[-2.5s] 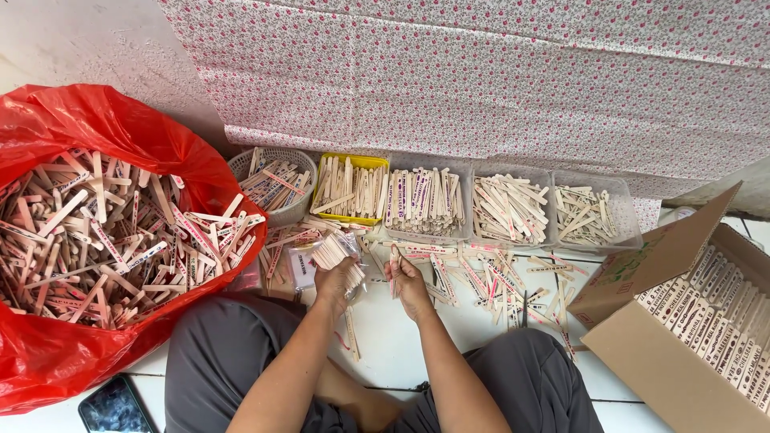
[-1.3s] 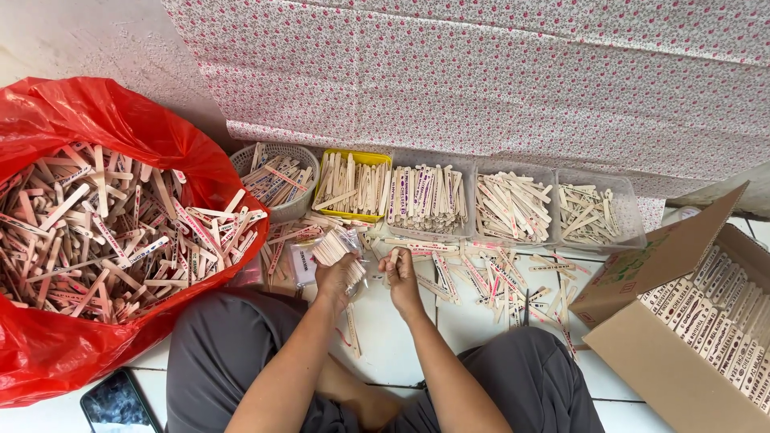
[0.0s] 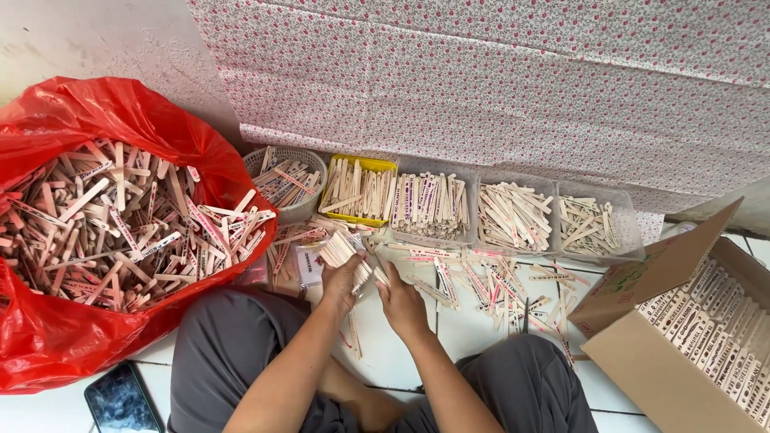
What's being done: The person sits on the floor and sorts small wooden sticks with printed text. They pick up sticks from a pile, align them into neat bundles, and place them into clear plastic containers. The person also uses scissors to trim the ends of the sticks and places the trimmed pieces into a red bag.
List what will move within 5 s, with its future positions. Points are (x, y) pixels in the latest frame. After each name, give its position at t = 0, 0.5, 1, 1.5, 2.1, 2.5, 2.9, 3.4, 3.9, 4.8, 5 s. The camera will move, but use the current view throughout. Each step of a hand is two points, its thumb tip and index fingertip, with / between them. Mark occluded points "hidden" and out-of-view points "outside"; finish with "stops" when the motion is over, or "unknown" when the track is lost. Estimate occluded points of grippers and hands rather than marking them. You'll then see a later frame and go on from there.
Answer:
clear plastic packet of wooden sticks: (345, 257) (361, 259) (362, 263) (370, 269) (364, 253) (370, 257) stops
small bunch of printed wooden sticks: (378, 272) (385, 276) (393, 281) hidden hidden hidden hidden hidden hidden hidden hidden
left hand: (364, 252)/(346, 251) (387, 266)/(363, 252) (388, 267)/(365, 256) (391, 272)/(376, 262) (361, 246)/(357, 249) (370, 251)/(367, 249) stops
right hand: (377, 283)/(386, 264) (385, 293)/(397, 268) (383, 306)/(392, 254) (383, 297)/(389, 266) (506, 231)/(507, 225) (487, 226)/(487, 229) (490, 225)/(487, 224) (518, 234)/(504, 217) (530, 209)/(528, 200) (535, 211)/(534, 211) (530, 213)/(533, 206)

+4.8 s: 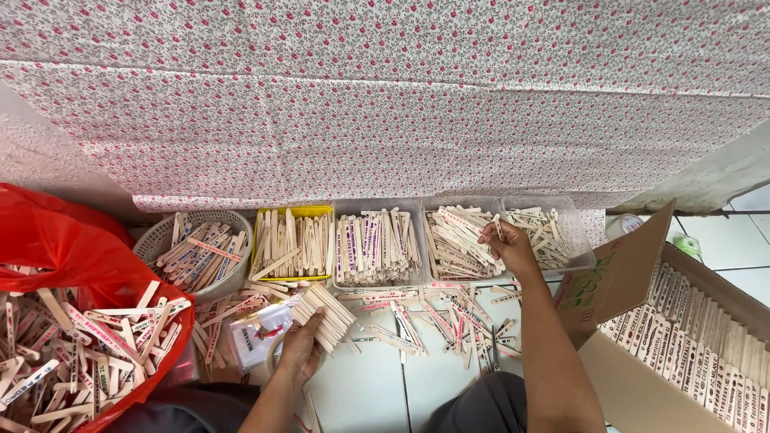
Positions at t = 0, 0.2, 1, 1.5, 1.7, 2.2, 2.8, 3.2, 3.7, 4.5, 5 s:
clear plastic packet of wooden sticks: (322, 315) (324, 315) (315, 306) (307, 310) (304, 308) (314, 309) (318, 311) (326, 314) (315, 325) (317, 323) (325, 331)
few printed wooden sticks: (498, 229) (495, 234) (386, 330) (371, 334) (369, 335) (366, 337) (368, 338) (370, 323) (350, 337) hidden hidden
left hand: (322, 310)/(320, 306) (317, 307)/(322, 307) (312, 316)/(314, 309) (304, 316)/(304, 307) (301, 314)/(299, 305) (311, 314)/(305, 305) (319, 319)/(312, 313) (326, 323)/(319, 318) (339, 327)/(310, 314) (335, 327)/(319, 315) (342, 334)/(328, 319)
right hand: (485, 235)/(485, 236) (480, 241)/(482, 233) (403, 333)/(395, 327) (388, 337)/(381, 336) (387, 340)/(380, 339) (364, 346)/(360, 341) (373, 349)/(367, 334) (376, 338)/(366, 314) (356, 345)/(351, 340) (351, 352)/(351, 324) (356, 338)/(354, 344)

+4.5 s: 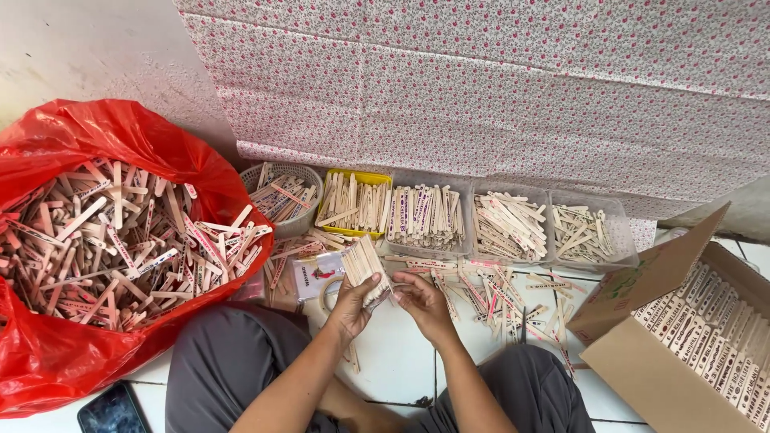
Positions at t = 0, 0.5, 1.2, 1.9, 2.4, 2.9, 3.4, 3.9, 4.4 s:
left hand: (381, 275)/(367, 264) (387, 281)/(375, 269) (372, 272)/(353, 265) (379, 275)/(357, 263) (387, 288)/(370, 270) (387, 297)/(378, 268) (386, 304)/(381, 277) (372, 313)/(377, 259) (375, 290)/(374, 267)
right hand: (393, 296)/(395, 274) (399, 284)/(396, 290) (399, 295)/(397, 294) (392, 303)/(389, 273) (389, 290)/(398, 283) (386, 297)/(386, 281) (377, 312)/(378, 309) (373, 317)/(373, 319) (391, 300)/(394, 295)

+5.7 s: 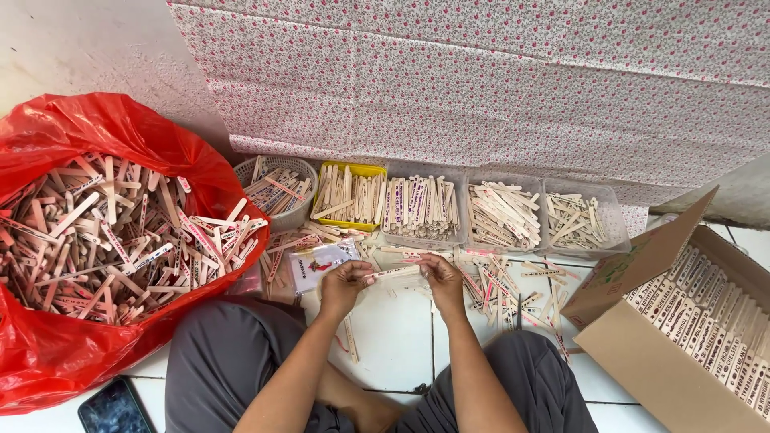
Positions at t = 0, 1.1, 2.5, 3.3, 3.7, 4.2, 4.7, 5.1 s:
clear plastic packet of wooden sticks: (391, 273) (393, 279) (396, 278) (391, 287) stops
left hand: (375, 281)/(371, 267) (368, 286)/(366, 260) (371, 287)/(366, 262) (388, 295)/(388, 287) (393, 298)/(389, 289) (394, 298)/(395, 284) (394, 297)/(390, 288) (393, 296)/(387, 291)
right hand: (421, 266)/(420, 257) (418, 275)/(420, 271) (424, 269)/(421, 268) (537, 255)/(527, 258) (521, 246)/(518, 246) (506, 237)/(501, 240) (513, 233)/(511, 230) (509, 230)/(506, 228)

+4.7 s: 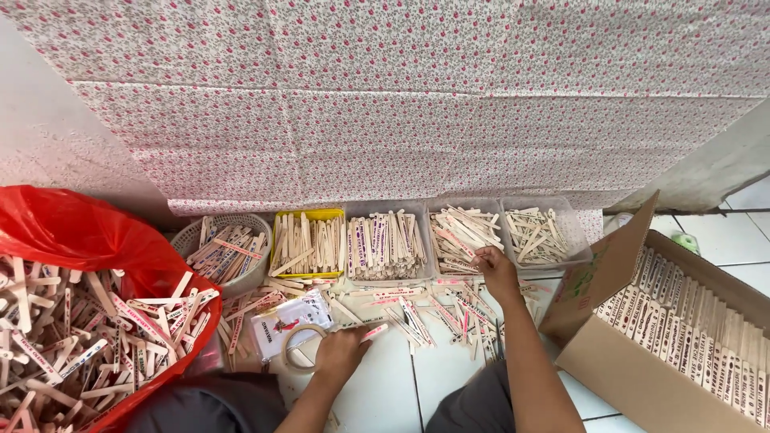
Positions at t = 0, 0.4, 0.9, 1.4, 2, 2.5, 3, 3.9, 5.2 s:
clear plastic packet of wooden sticks: (369, 334) (369, 335) (369, 333) (371, 330) (369, 332) (367, 330) (380, 335) (376, 342) (345, 313)
wooden stick with red print: (464, 249) (457, 254) (443, 270) (413, 311) (413, 315) (406, 318) (398, 327) hidden hidden
left hand: (368, 344)/(363, 334) (368, 343)/(360, 339) (369, 343)/(364, 332) (376, 333)/(375, 326) (370, 335)/(377, 327) (367, 337)/(375, 330) (372, 342)/(379, 332) (363, 353)/(370, 331) (335, 302)/(338, 299)
right hand: (478, 258)/(476, 256) (474, 256)/(471, 254) (468, 271)/(463, 265) (439, 305)/(429, 302) (440, 309)/(431, 306) (436, 311)/(428, 307) (418, 319)/(418, 309) (386, 367)/(384, 330) (376, 339)/(378, 315)

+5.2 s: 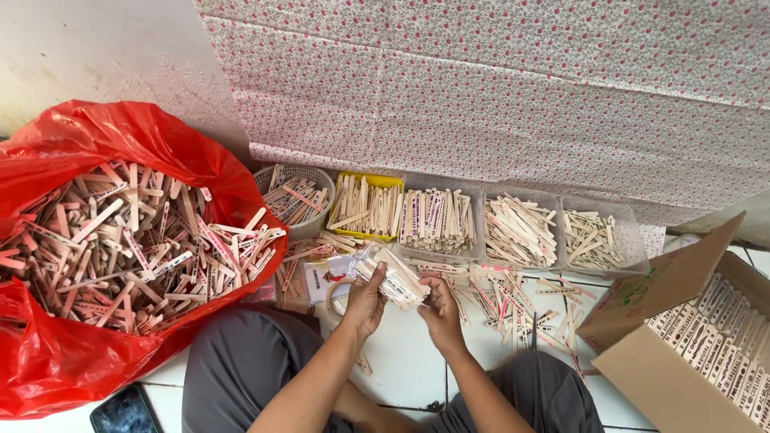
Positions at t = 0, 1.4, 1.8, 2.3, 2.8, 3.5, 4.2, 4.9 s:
clear plastic packet of wooden sticks: (392, 275) (393, 288) (392, 286) (387, 283) (387, 282) (384, 281) (375, 279) (378, 277)
left hand: (384, 264)/(386, 262) (396, 270)/(401, 272) (394, 272)/(400, 275) (386, 266)/(391, 266) (388, 267)/(392, 266) (387, 270)/(389, 271) (377, 261)/(378, 261) (379, 265)/(377, 263)
right hand: (418, 305)/(423, 283) (417, 300)/(414, 294) (408, 317)/(414, 288) (412, 307)/(419, 310) (415, 299)/(414, 288) (408, 299)/(406, 290) (421, 298)/(418, 288) (412, 293)/(414, 289)

